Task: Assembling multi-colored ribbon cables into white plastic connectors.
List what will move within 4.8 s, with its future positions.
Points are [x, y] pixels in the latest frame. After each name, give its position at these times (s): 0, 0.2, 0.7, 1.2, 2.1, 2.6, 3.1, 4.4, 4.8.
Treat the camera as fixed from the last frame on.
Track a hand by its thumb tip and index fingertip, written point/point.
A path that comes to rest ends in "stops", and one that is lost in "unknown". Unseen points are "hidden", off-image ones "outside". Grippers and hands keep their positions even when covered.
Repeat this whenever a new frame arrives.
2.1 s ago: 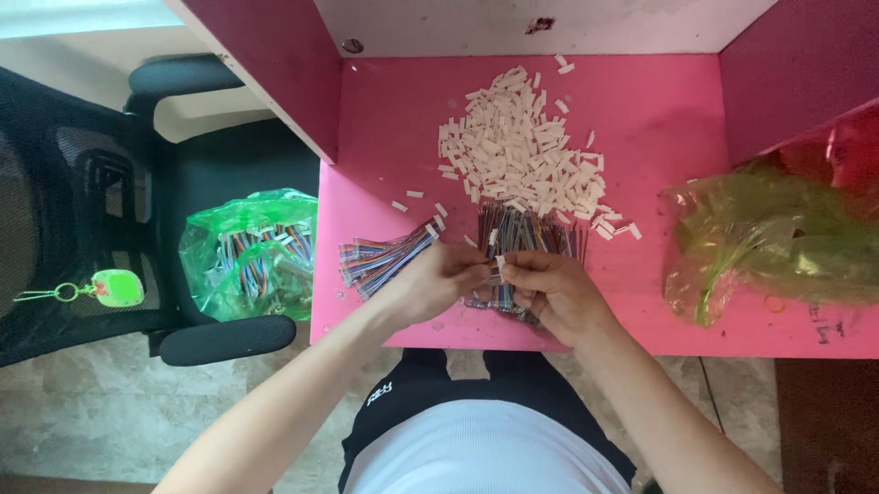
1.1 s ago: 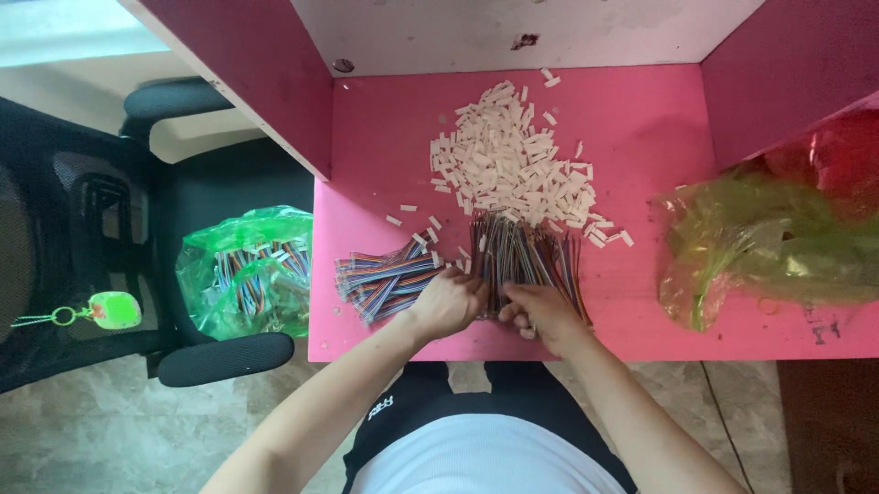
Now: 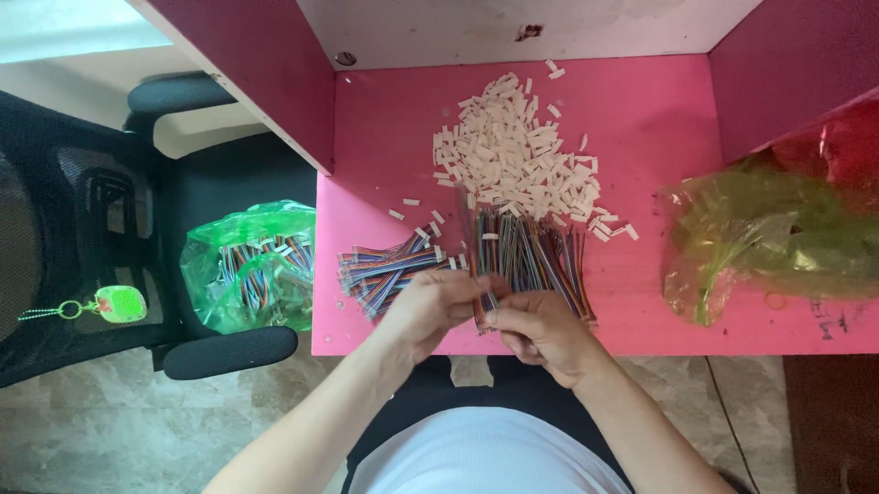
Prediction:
multi-colored ribbon cable: [475, 268] [463, 259] [484, 250] [465, 259] [457, 339] [434, 333] [434, 340] [431, 328] [431, 325]
white plastic connector: hidden hidden hidden hidden hidden hidden [491, 306] [508, 310] [510, 308]
left hand: [482, 281]/[498, 285] [455, 235]/[472, 237] [492, 276]/[501, 275] [468, 252]/[486, 249] [499, 293]/[504, 298] [466, 295]/[476, 299] [482, 313]/[489, 324] [488, 319]/[490, 329] [489, 313]/[488, 322]
right hand: [491, 315]/[498, 329] [489, 321]/[500, 337] [497, 314]/[493, 326] [496, 316]/[501, 329] [513, 266]/[513, 296] [499, 318]/[487, 281] [508, 301]/[489, 304] [524, 308]/[509, 301] [525, 305]/[509, 296]

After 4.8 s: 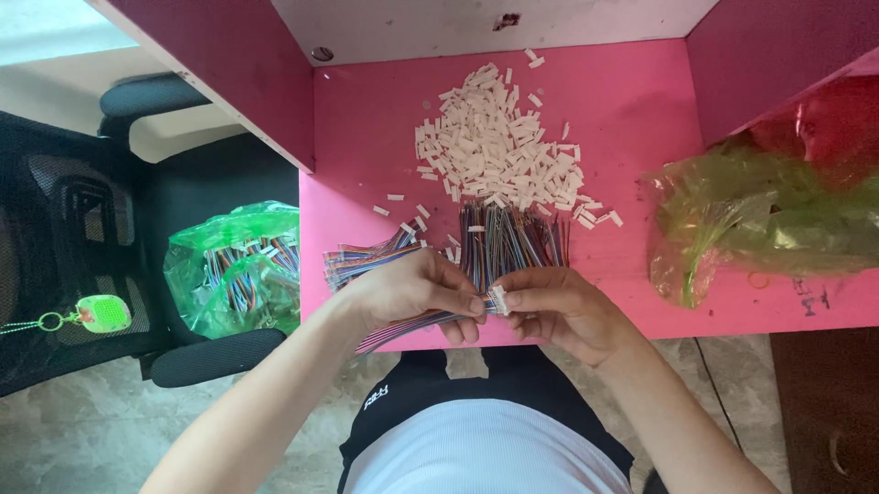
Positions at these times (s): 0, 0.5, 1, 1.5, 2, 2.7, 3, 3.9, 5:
multi-colored ribbon cable: [420, 321] [419, 318] [419, 322] [422, 316] [450, 288] [387, 270] [394, 259] [394, 259] hidden
white plastic connector: [500, 301] [495, 294] [491, 295] [493, 291] [495, 281] [441, 267] [446, 247] [446, 247] hidden
handful of white connectors: hidden hidden hidden hidden hidden hidden hidden [516, 99] [543, 111]
left hand: [479, 306]/[479, 315] [482, 309]/[477, 320] [477, 309]/[474, 319] [481, 299]/[475, 313] [480, 293]/[472, 311] [426, 252]/[422, 246] [430, 246]/[420, 217] [480, 300]/[452, 286] [446, 227]/[435, 226]
right hand: [515, 297]/[499, 289] [509, 294]/[497, 288] [500, 304]/[495, 297] [497, 298]/[494, 293] [505, 283]/[500, 275] [560, 212]/[554, 204] [502, 152]/[518, 116] [505, 72]/[511, 96] [533, 88]/[519, 90]

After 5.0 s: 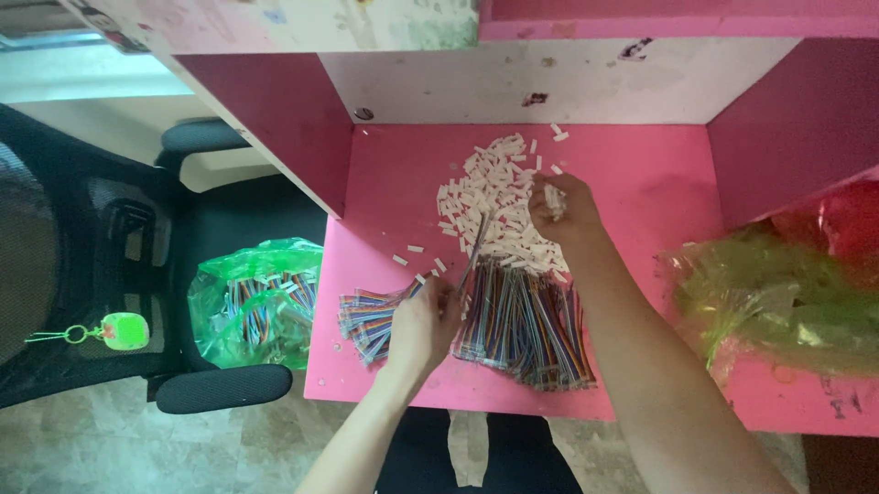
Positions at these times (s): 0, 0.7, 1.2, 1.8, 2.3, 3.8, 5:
multi-colored ribbon cable: [468, 268] [445, 288] [463, 308] [447, 397] [449, 406] [425, 396] [406, 388]
handful of white connectors: [554, 200] [502, 332] [509, 393] [547, 383] [527, 389] [521, 362] [536, 394]
left hand: [453, 299]/[444, 296] [476, 320]/[473, 277] [465, 344]/[481, 343] [475, 357]/[482, 363] [476, 364]/[486, 374] [457, 357]/[471, 363] [463, 379]/[465, 392]
right hand: [545, 181]/[533, 180] [482, 295]/[480, 313] [473, 369]/[469, 376] [512, 338]/[498, 355] [497, 337]/[504, 367] [522, 331]/[499, 331] [504, 367]/[490, 361]

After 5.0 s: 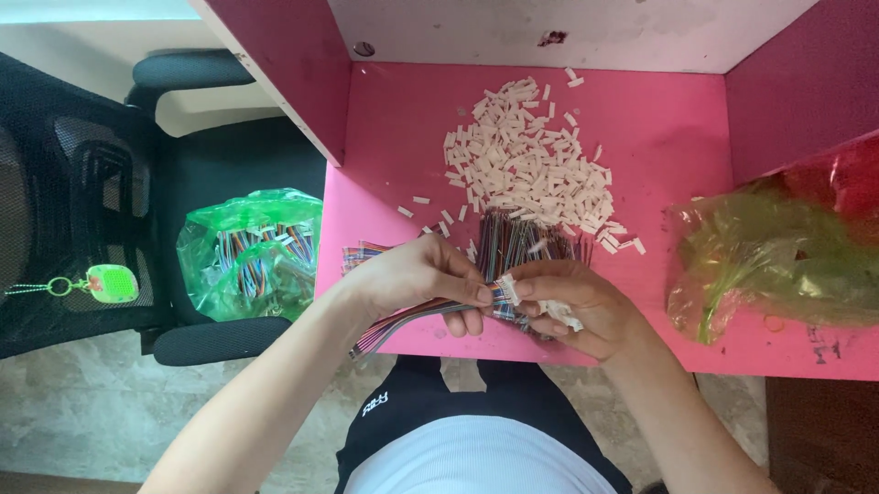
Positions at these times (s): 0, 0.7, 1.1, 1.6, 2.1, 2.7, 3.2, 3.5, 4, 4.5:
multi-colored ribbon cable: [423, 310] [422, 307] [425, 308] [431, 308] [427, 299] [453, 279] [400, 263] [394, 259] stops
white plastic connector: [508, 288] [506, 287] [504, 286] [492, 288] [491, 286] [495, 287] [436, 240] [429, 232] hidden hidden
handful of white connectors: [558, 313] [559, 311] [559, 314] hidden hidden [537, 322] [570, 299] [583, 299] [523, 326] [538, 341]
left hand: [488, 296]/[488, 311] [489, 298]/[484, 312] [491, 296]/[483, 308] [482, 298]/[481, 316] [479, 294]/[477, 309] [481, 294]/[470, 311] [438, 254]/[439, 250] [482, 293]/[474, 284] [486, 307]/[478, 300] [473, 281]/[480, 290]
right hand: [526, 288]/[510, 283] [524, 287]/[510, 279] [518, 285]/[508, 279] [503, 295]/[496, 287] [500, 293]/[493, 284] [503, 287]/[496, 281] [554, 259]/[544, 257] [577, 252]/[555, 262] [503, 287]/[502, 304] [518, 305]/[510, 309]

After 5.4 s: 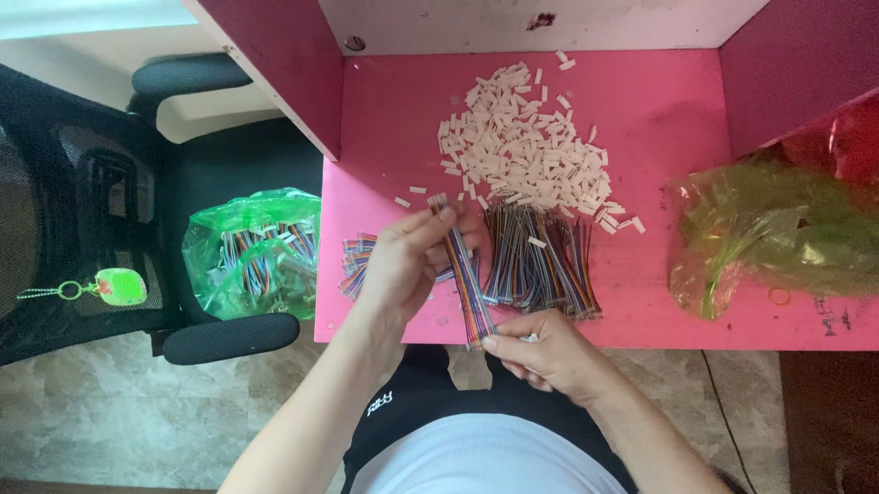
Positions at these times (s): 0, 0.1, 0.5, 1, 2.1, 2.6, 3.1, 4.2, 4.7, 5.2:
multi-colored ribbon cable: [463, 273] [458, 299] [461, 333] [457, 331] [452, 335] [440, 317] [426, 314] stops
handful of white connectors: [529, 339] [533, 334] [555, 311] [549, 311] [537, 300] [538, 309] [547, 315] [558, 317] stops
left hand: [447, 215]/[464, 215] [466, 242]/[482, 242] [503, 288]/[514, 293] [503, 281]/[512, 287] [500, 297]/[511, 298] [495, 291]/[506, 296] [486, 294]/[488, 305] [488, 298]/[481, 310] stops
right hand: [488, 342]/[487, 356] [508, 318]/[495, 313] [523, 259]/[503, 275] [522, 256]/[498, 273] [518, 263]/[504, 257] [519, 278]/[492, 264] [518, 286]/[497, 280] [521, 284]/[503, 278] [522, 287]/[508, 282] [523, 289]/[509, 284]

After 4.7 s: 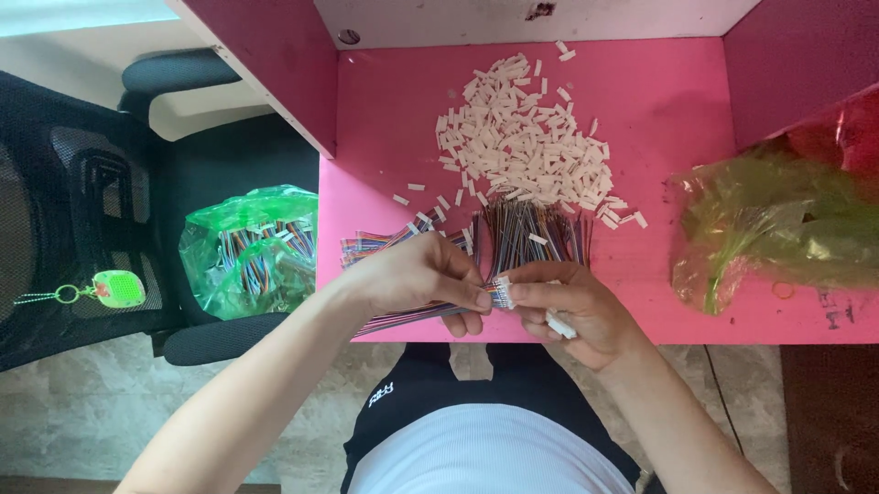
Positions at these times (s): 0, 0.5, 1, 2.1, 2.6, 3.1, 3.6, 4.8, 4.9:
multi-colored ribbon cable: [420, 313] [423, 315] [425, 313] [442, 295] [434, 293] [368, 239] stops
multi-colored ribbon cable: hidden hidden hidden hidden hidden [478, 256] [490, 254] [471, 335] [473, 337]
white plastic connector: [504, 291] [503, 293] [503, 285] [500, 283] [488, 284] [408, 215] stops
handful of white connectors: [560, 325] [561, 326] [553, 296] [548, 317] [538, 321] [580, 317] [525, 322] [570, 315] [570, 312]
left hand: [487, 301]/[480, 312] [489, 305]/[481, 315] [492, 307]/[484, 315] [487, 291]/[479, 305] [473, 292]/[473, 289] [465, 305]/[470, 285] [486, 306]/[479, 291] [516, 291]/[526, 295] [519, 292]/[527, 297]
right hand: [522, 291]/[508, 285] [523, 292]/[508, 287] [513, 290]/[506, 282] [508, 289]/[506, 279] [497, 287]/[491, 281] [556, 270]/[539, 275] [501, 294]/[500, 304] [536, 256]/[542, 294] [532, 257]/[516, 276]

